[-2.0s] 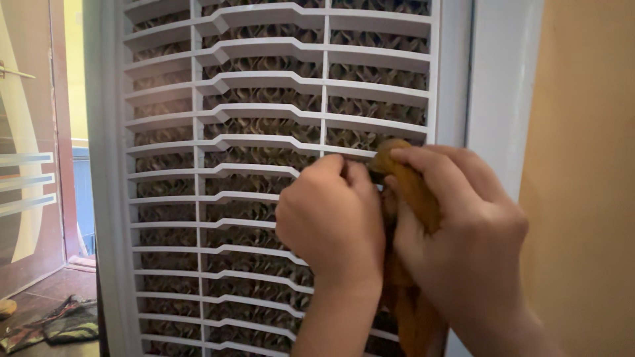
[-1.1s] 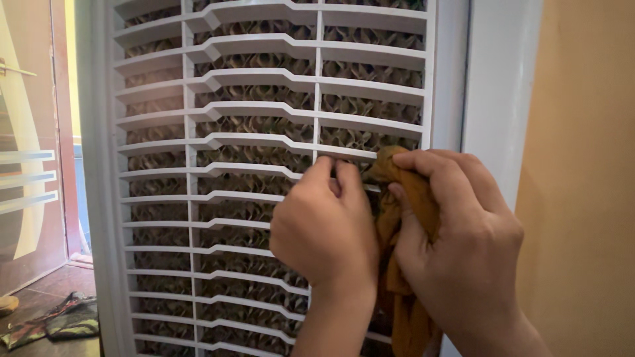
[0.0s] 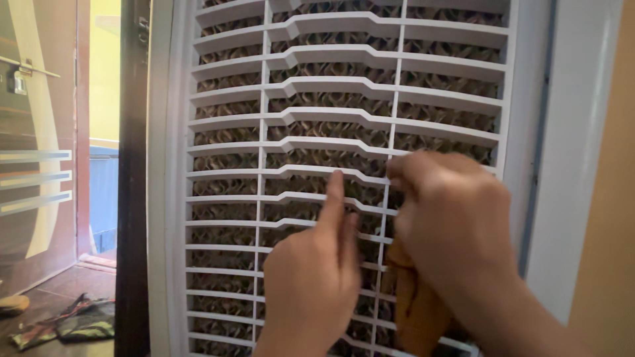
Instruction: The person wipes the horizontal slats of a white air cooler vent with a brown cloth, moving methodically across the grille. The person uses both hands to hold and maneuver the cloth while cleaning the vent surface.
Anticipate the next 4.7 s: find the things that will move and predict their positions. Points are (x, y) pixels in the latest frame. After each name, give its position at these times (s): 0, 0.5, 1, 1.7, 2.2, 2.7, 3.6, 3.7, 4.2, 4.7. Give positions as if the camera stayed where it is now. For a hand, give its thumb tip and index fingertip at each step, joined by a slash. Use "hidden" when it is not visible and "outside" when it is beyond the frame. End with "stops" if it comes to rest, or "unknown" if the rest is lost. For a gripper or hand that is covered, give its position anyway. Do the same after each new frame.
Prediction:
brown cloth: (417, 297) (417, 297) (490, 292) (487, 312) (489, 297) (430, 242) (456, 277) (464, 285) (467, 276) (477, 278)
left hand: (356, 216)/(339, 171) (373, 226)/(363, 164) (364, 220)/(363, 166) (366, 212)/(358, 164) (363, 212)/(354, 165) (370, 207)/(357, 169) (338, 194)/(358, 166) (337, 192)/(355, 166) (367, 184)/(366, 165) (367, 176)/(364, 162)
right hand: (408, 179)/(396, 163) (415, 185)/(401, 167) (432, 183)/(417, 163) (438, 200)/(417, 170) (423, 202)/(408, 169) (409, 183)/(419, 165) (409, 186)/(399, 172) (422, 190)/(418, 186) (437, 186)/(423, 173) (453, 189)/(443, 162)

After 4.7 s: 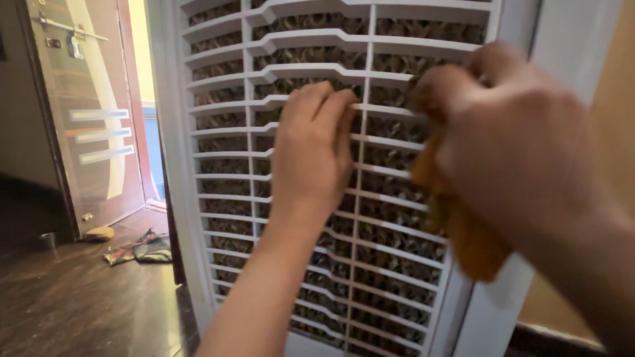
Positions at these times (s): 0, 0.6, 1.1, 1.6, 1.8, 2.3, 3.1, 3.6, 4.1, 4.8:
brown cloth: (456, 213) (443, 235) (441, 224) (408, 213) (418, 220) (403, 260) (415, 265) (392, 212) (361, 207) (369, 211)
left hand: (350, 112)/(348, 97) (325, 134)/(336, 106) (315, 138)/(322, 101) (317, 141)/(324, 100) (317, 143)/(329, 99) (332, 187)/(320, 137) (262, 230)/(264, 222) (327, 290)/(311, 242) (333, 251)/(327, 174) (333, 260)/(327, 191)
right hand: (438, 120)/(429, 91) (395, 128)/(395, 121) (424, 130)/(422, 111) (384, 122)/(366, 103) (396, 125)/(391, 106) (413, 188)/(408, 157) (460, 221)/(472, 194) (428, 237)/(397, 202) (364, 222)/(350, 198) (383, 216)/(374, 198)

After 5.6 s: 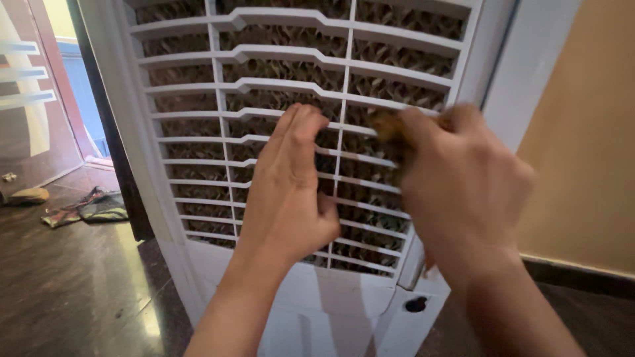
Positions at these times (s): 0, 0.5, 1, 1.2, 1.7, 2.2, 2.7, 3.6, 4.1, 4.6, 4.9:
brown cloth: (392, 134) (369, 234) (334, 252) (341, 250) (336, 256) (336, 224) (276, 225) (351, 239) (367, 233) stops
left hand: (318, 194)/(322, 123) (320, 209)/(306, 165) (283, 189)/(289, 163) (274, 199)/(280, 176) (290, 197)/(294, 184) (270, 152)/(248, 101) (254, 156)/(241, 101) (320, 113)/(310, 109) (318, 113)/(310, 118) (329, 117)/(313, 113) (321, 113)/(314, 104)
right hand: (407, 150)/(401, 126) (383, 185)/(381, 162) (322, 223)/(329, 197) (355, 221)/(357, 229) (348, 217)/(348, 188) (327, 133)/(329, 109) (303, 100)/(299, 93) (371, 140)/(385, 133) (394, 128)/(408, 125) (390, 133)/(407, 129) (390, 131)/(407, 132)

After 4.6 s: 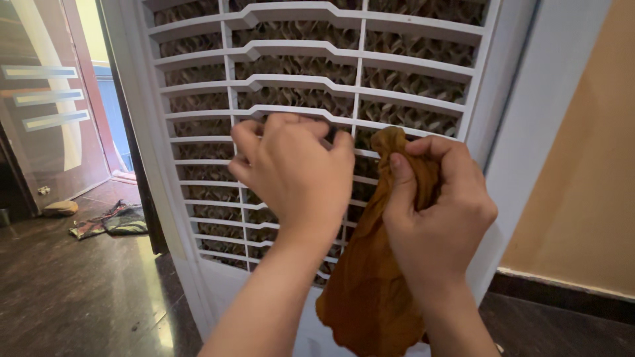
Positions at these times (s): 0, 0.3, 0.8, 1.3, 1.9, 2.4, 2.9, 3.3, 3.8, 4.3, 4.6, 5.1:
brown cloth: (375, 253) (376, 252) (373, 257) (368, 257) (360, 256) (315, 269) (307, 276) (310, 274) (313, 281) (313, 281) (286, 282) (283, 280)
small clump of gray lint: hidden hidden hidden (301, 145) (229, 136) (122, 115) outside (69, 106) (117, 111) (110, 101) (180, 109) (193, 128)
left hand: (341, 136)/(325, 132) (333, 132)/(326, 123) (327, 132)/(318, 134) (300, 155)/(302, 154) (224, 142)/(245, 145) (119, 127)/(151, 128) outside (69, 114)/(72, 109) (103, 122)/(120, 110) (86, 103)/(111, 95) (167, 117)/(191, 111) (182, 134)/(199, 129)
right hand: (401, 154)/(419, 150) (401, 152)/(418, 153) (399, 154)/(415, 154) (391, 157)/(406, 156) (376, 165)/(392, 154) (330, 180)/(346, 163) (322, 184)/(336, 168) (324, 189)/(338, 173) (326, 194)/(342, 176) (324, 196)/(340, 177) (302, 188)/(318, 164) (304, 191)/(305, 175)

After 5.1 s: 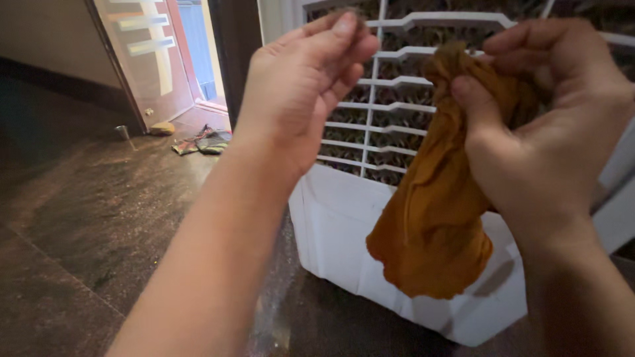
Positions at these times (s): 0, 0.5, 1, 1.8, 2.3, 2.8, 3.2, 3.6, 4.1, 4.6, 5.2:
brown cloth: (442, 183) (447, 186) (542, 176) (518, 184) (517, 194) (516, 192) (510, 194) (481, 197) (436, 212) (440, 215) (504, 169)
left hand: (345, 22)/(355, 21) (218, 41)/(219, 37) (238, 86)/(219, 74) (439, 18)/(414, 22) (433, 28)/(437, 47) (423, 10)/(417, 29) (362, 29)/(367, 50) (243, 10)/outside (229, 85)/(207, 16) (264, 108)/(242, 38) (437, 15)/(431, 24)
right hand: (478, 89)/(497, 62) (491, 89)/(513, 66) (560, 85)/(600, 56) (557, 75)/(588, 50) (549, 84)/(579, 55) (552, 85)/(585, 56) (545, 88)/(580, 57) (502, 108)/(536, 72) (449, 126)/(470, 96) (455, 126)/(475, 95) (539, 41)/(534, 19)

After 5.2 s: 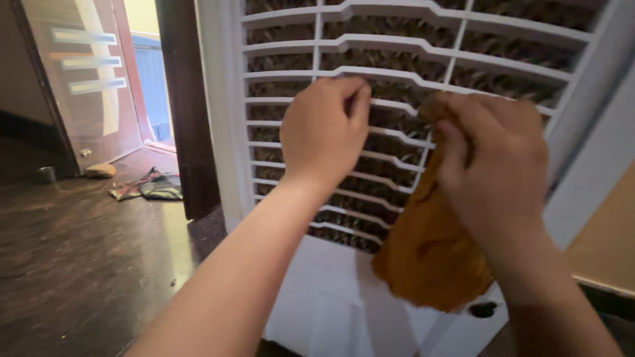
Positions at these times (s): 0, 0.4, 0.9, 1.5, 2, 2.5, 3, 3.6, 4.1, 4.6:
brown cloth: (429, 228) (422, 234) (419, 240) (381, 251) (324, 233) (400, 227) (347, 234) (394, 228) (326, 245) (368, 200)
left hand: (369, 91)/(366, 97) (388, 95)/(371, 110) (385, 100)/(380, 111) (335, 132)/(326, 105) (317, 151)/(307, 93) (323, 144)/(314, 99) (321, 148)/(313, 98) (304, 158)/(315, 106) (321, 154)/(296, 106) (305, 162)/(295, 108)
right hand: (447, 122)/(441, 105) (435, 133)/(434, 107) (441, 143)/(436, 115) (407, 119)/(404, 114) (321, 118)/(315, 99) (416, 132)/(415, 105) (339, 94)/(343, 95) (408, 115)/(407, 104) (341, 86)/(345, 83) (381, 110)/(400, 100)

